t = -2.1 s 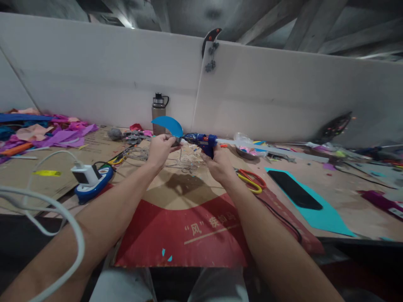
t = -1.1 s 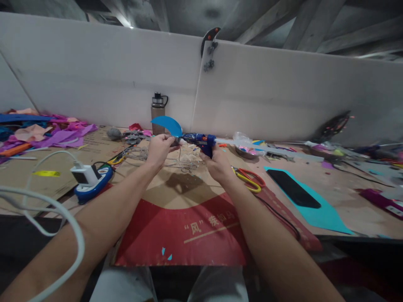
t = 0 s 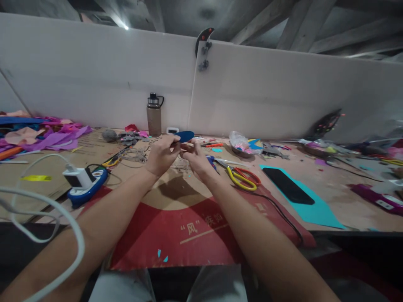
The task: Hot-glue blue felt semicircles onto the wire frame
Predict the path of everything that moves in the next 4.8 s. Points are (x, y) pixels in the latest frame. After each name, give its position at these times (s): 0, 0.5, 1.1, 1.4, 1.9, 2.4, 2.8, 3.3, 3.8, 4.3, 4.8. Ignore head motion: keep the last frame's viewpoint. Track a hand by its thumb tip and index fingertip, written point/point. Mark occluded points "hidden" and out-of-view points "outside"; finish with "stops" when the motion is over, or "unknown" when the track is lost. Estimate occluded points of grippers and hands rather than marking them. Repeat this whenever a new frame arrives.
blue felt crescent with gray base: (184, 136) (174, 127) (176, 129) (177, 130) (179, 130) (183, 129) (183, 131) (190, 137) (197, 137) stops
length of twine: (177, 155) (179, 155) (185, 156) (187, 159) (188, 161) (190, 162) (188, 165) stops
left hand: (179, 146)/(183, 142) (179, 141)/(179, 143) (183, 142)/(181, 143) (184, 142)/(180, 144) (183, 144)/(179, 144) (187, 143)/(187, 142) (185, 143)/(187, 142) (190, 150)/(188, 146) (190, 147)/(188, 146) (186, 144)/(185, 145) (186, 144)/(183, 145)
right hand: (181, 153)/(185, 141) (186, 147)/(190, 147) (190, 145)/(190, 147) (191, 144)/(190, 146) (192, 145)/(190, 146) (196, 144)/(196, 146) (193, 145)/(193, 146) (191, 146)/(191, 147) (190, 147)/(188, 145) (192, 147)/(194, 147) (193, 146)/(195, 148)

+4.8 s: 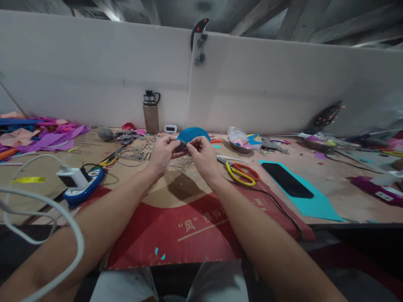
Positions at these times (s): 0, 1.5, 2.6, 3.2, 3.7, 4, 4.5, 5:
blue felt crescent with gray base: (193, 133) (193, 136) (197, 137) (197, 136) (200, 135) (186, 139) (181, 134) (181, 131)
left hand: (182, 141)/(178, 142) (182, 143)/(178, 143) (185, 143)/(186, 141) (184, 144)/(183, 144) (191, 152)/(188, 145) (191, 152)/(188, 146) (190, 148)/(186, 150) (187, 145)/(185, 147)

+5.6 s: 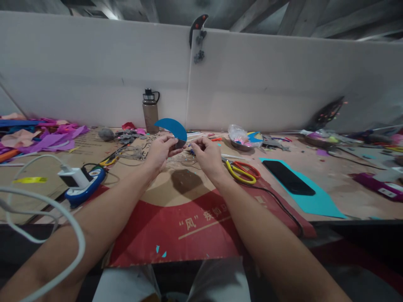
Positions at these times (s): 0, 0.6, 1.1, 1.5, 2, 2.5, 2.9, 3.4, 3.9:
blue felt crescent with gray base: (174, 128) (120, 114) (166, 130) (145, 127) (138, 126) (144, 127) (146, 126) stops
length of twine: (186, 150) (172, 141) (174, 167) (160, 166) (163, 163) (170, 166) (171, 169) (172, 171) (171, 173)
left hand: (178, 139)/(176, 139) (131, 123)/(130, 122) (169, 139)/(168, 142) (152, 135)/(151, 135) (145, 135)/(145, 133) (152, 136)/(151, 134) (153, 135)/(152, 134) (153, 136)/(152, 134) (155, 136)/(154, 136)
right hand: (193, 143)/(192, 146) (196, 140)/(197, 144) (174, 178)/(179, 193) (174, 180)/(173, 180) (179, 165)/(181, 166) (182, 162)/(182, 167) (200, 151)/(198, 156) (225, 157)/(224, 158) unknown

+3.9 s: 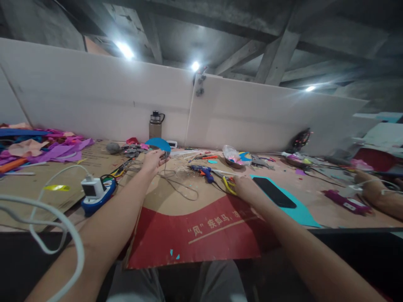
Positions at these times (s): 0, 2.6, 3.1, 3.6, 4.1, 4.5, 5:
blue felt crescent with gray base: (160, 144) (155, 144) (160, 142) (165, 147) (175, 146) (170, 145) (170, 145)
red and yellow handled scissors: hidden hidden (231, 172) (239, 187) (239, 182) stops
length of twine: (178, 185) (174, 185) (179, 185) (180, 185) (181, 180) (175, 179) (187, 183)
left hand: (165, 152)/(164, 152) (161, 151)/(160, 153) (166, 150)/(166, 151) (170, 154)/(169, 156) (179, 155)/(180, 157) (175, 154)/(175, 155) (174, 154)/(173, 155)

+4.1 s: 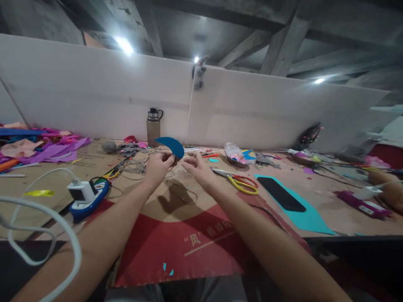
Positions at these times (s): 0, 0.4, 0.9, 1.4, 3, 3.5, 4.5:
blue felt crescent with gray base: (172, 145) (166, 144) (167, 144) (155, 139) (168, 144) stops
blue hot glue gun: (204, 172) (204, 172) (204, 169) (220, 149) (200, 159) stops
left hand: (176, 156)/(177, 158) (172, 154)/(172, 155) (171, 154)/(170, 154) (162, 148)/(162, 149) (177, 156)/(176, 157) stops
right hand: (184, 164)/(186, 155) (184, 178)/(182, 183) (207, 175)/(207, 176) (211, 161)/(216, 159) (197, 169)/(197, 167) (197, 170)/(196, 164) (197, 169)/(197, 160)

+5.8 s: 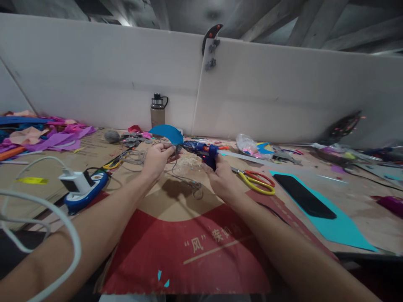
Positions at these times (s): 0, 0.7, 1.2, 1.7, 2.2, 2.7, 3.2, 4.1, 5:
blue felt crescent with gray base: (168, 133) (166, 131) (166, 130) (165, 132) (172, 133) (170, 130) (178, 134) (179, 135) (187, 138)
blue hot glue gun: (206, 151) (207, 150) (207, 151) (203, 155) (200, 158) hidden hidden hidden hidden
left hand: (178, 146)/(176, 148) (177, 145)/(174, 147) (177, 144)/(173, 147) (175, 145)/(172, 147) (179, 147)/(177, 147) (177, 146)/(176, 145) (184, 149)/(181, 150) (183, 151)/(181, 150) (191, 156)/(192, 153)

